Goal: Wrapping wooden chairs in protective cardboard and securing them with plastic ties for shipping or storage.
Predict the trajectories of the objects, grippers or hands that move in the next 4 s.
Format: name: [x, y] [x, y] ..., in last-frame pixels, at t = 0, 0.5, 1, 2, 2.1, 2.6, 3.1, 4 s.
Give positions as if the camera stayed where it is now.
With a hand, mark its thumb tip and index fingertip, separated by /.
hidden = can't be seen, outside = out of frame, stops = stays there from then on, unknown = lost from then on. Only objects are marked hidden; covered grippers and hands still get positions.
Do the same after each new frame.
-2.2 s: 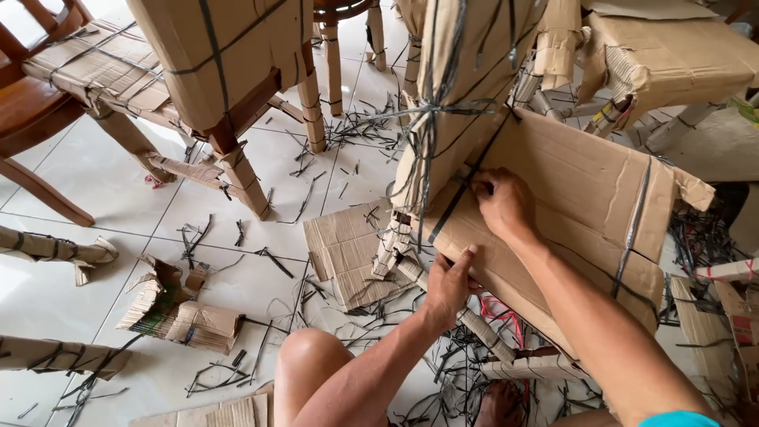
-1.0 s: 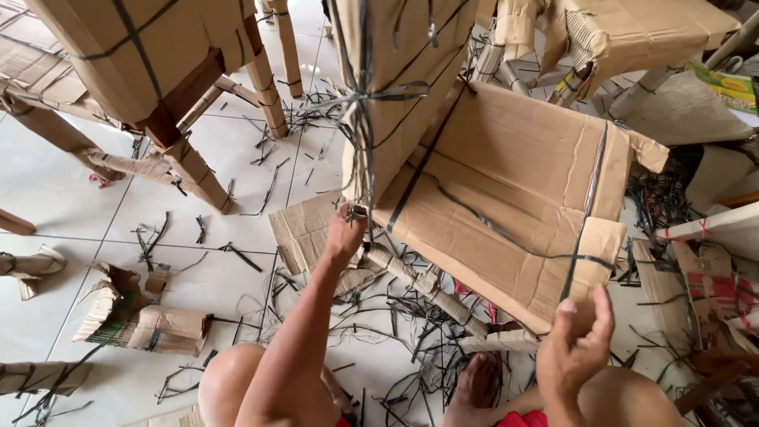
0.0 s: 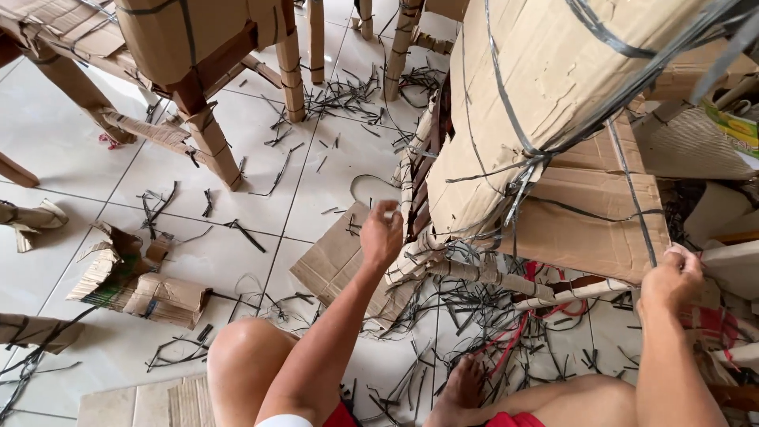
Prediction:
cardboard-wrapped wooden chair: [540, 166] [553, 166] [537, 171] [509, 182] stops
black plastic tie: [587, 212] [601, 202] [594, 192] [570, 187] [571, 187] [555, 188] [555, 197] [517, 226]
left hand: [398, 215]/[397, 205] [417, 169]/[417, 165] [410, 212]/[417, 216] [412, 225]/[419, 230] [417, 224]/[425, 229] [408, 237]/[415, 227] [493, 270]/[467, 272] [506, 279]/[510, 288]
right hand: [676, 257]/[669, 246] [677, 257]/[668, 249] [680, 257]/[674, 245] [574, 293]/[572, 292] [490, 307]/[489, 294] [445, 268]/[439, 266] [511, 283]/[507, 285] [572, 325]/[561, 326]

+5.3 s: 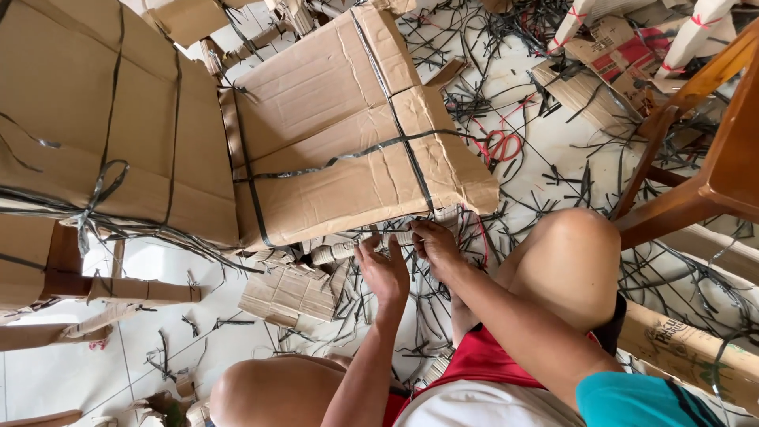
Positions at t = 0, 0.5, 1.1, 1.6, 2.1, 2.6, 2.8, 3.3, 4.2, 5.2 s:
black plastic tie: [344, 158] [340, 158] [345, 157] [346, 159] [339, 171] [340, 159] [338, 159] [336, 152] [337, 144] [328, 174]
left hand: [396, 237]/[382, 237] [379, 238]/[380, 238] [392, 212]/[379, 223] [392, 209]/[384, 220] [429, 235]/[428, 231] [469, 179]/[454, 188] [461, 163]/[452, 156] [416, 133]/[415, 130] [470, 180]/[460, 177] [408, 200]/[403, 195]
right hand: [412, 224]/[409, 227] [414, 225]/[414, 228] [445, 231]/[444, 232] [458, 187]/[460, 186] [465, 181]/[464, 182] [478, 131]/[467, 139] [443, 122]/[442, 123] [447, 102]/[444, 114] [441, 111]/[436, 127] [430, 149]/[434, 166]

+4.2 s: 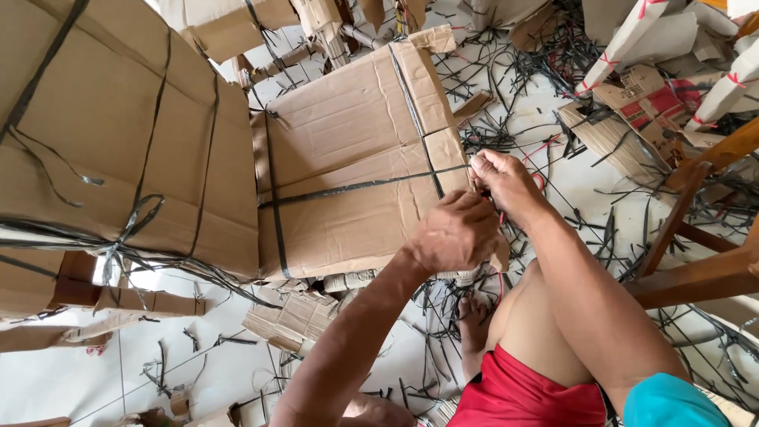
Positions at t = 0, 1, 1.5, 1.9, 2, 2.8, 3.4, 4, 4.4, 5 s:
black plastic tie: [368, 184] [356, 215] [361, 179] [359, 182] [356, 179] [361, 193] [360, 207] [361, 198] stops
left hand: [503, 235]/[493, 230] [438, 252]/[433, 245] [416, 227]/[410, 204] [473, 231]/[458, 181] [476, 233]/[458, 184] [470, 198]/[462, 180] [426, 182]/[435, 184] [445, 181]/[442, 198] [449, 172]/[441, 191] [446, 168]/[438, 185]
right hand: [475, 158]/[469, 173] [463, 199]/[466, 216] [467, 144]/[461, 164] [466, 145]/[467, 158] [468, 141]/[467, 155] [469, 163]/[461, 182] [477, 154]/[464, 152] [428, 151]/[423, 157] [463, 175]/[455, 173] [455, 189]/[442, 159]

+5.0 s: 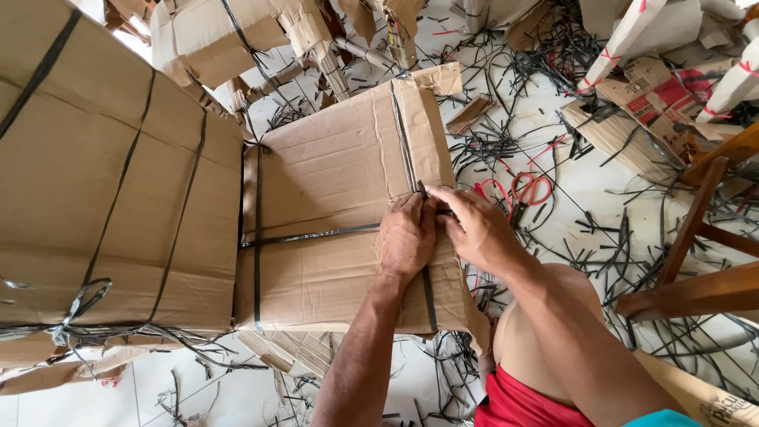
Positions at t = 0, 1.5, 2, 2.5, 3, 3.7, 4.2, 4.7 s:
black plastic tie: [347, 231] [344, 230] [343, 228] [347, 223] [351, 226] [331, 236] stops
left hand: [436, 198]/[428, 215] [423, 197]/[426, 205] [419, 191]/[420, 200] [439, 173]/[442, 193] [422, 179]/[428, 202] [490, 183]/[491, 188] [474, 176]/[467, 184] [442, 214]/[446, 187]
right hand: [446, 219]/[431, 188] [434, 219]/[432, 198] [462, 204]/[458, 205] [452, 218]/[450, 234] [458, 163]/[461, 191] [427, 225]/[415, 222] [440, 219]/[432, 224] [450, 200]/[444, 215]

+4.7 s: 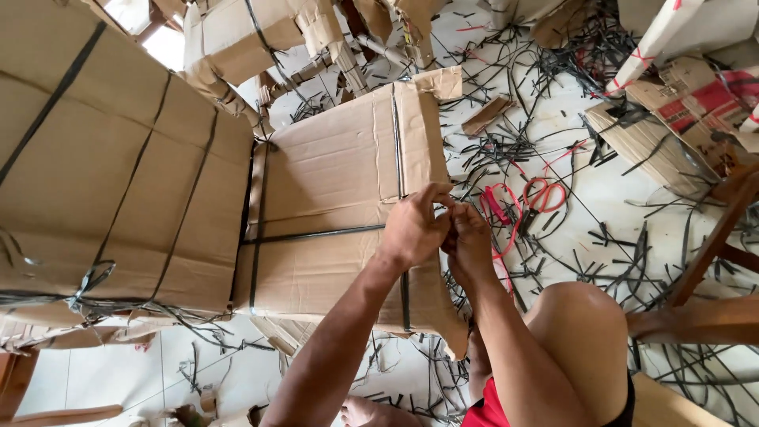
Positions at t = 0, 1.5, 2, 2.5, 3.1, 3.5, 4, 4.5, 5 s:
left hand: [446, 218]/[452, 191] [439, 208]/[435, 210] [437, 219]/[452, 214] [433, 213]/[438, 215] [454, 223]/[453, 221] [452, 214]/[453, 218] [444, 216]/[437, 201] [438, 216]/[436, 194] [436, 227]/[435, 190]
right hand: [459, 204]/[452, 218] [476, 216]/[465, 227] [456, 208]/[459, 213] [457, 204]/[459, 213] [466, 191]/[463, 203] [460, 214]/[459, 228] [467, 230]/[462, 225] [444, 216]/[447, 210] [444, 218]/[444, 218]

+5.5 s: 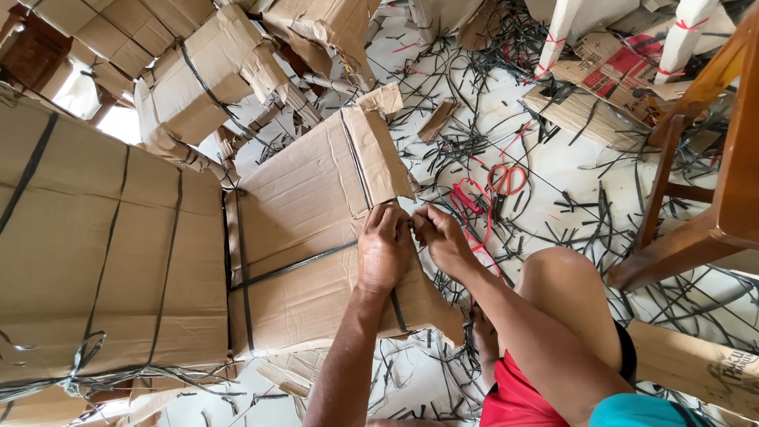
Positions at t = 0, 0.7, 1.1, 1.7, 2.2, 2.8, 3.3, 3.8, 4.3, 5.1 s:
cardboard-wrapped wooden chair: [255, 267] [255, 267] [255, 267] [255, 267] [250, 278] [240, 283] [198, 291] [195, 297] [187, 296] [180, 268]
black plastic tie: [320, 255] [319, 253] [316, 252] [321, 255] [245, 339] stops
left hand: [404, 225]/[407, 221] [406, 226]/[405, 224] [400, 223]/[402, 223] [393, 240]/[372, 216] [345, 334]/[291, 351] [316, 334]/[276, 367] [216, 390]/[185, 376] outside outside/[257, 424] outside
right hand: [414, 218]/[409, 225] [415, 214]/[413, 221] [413, 215]/[416, 225] [431, 221]/[420, 225] [424, 221]/[419, 227] [400, 250]/[397, 249] [321, 419]/[319, 407] [356, 192]/[359, 180] [352, 205]/[359, 217] [339, 238]/[360, 261]

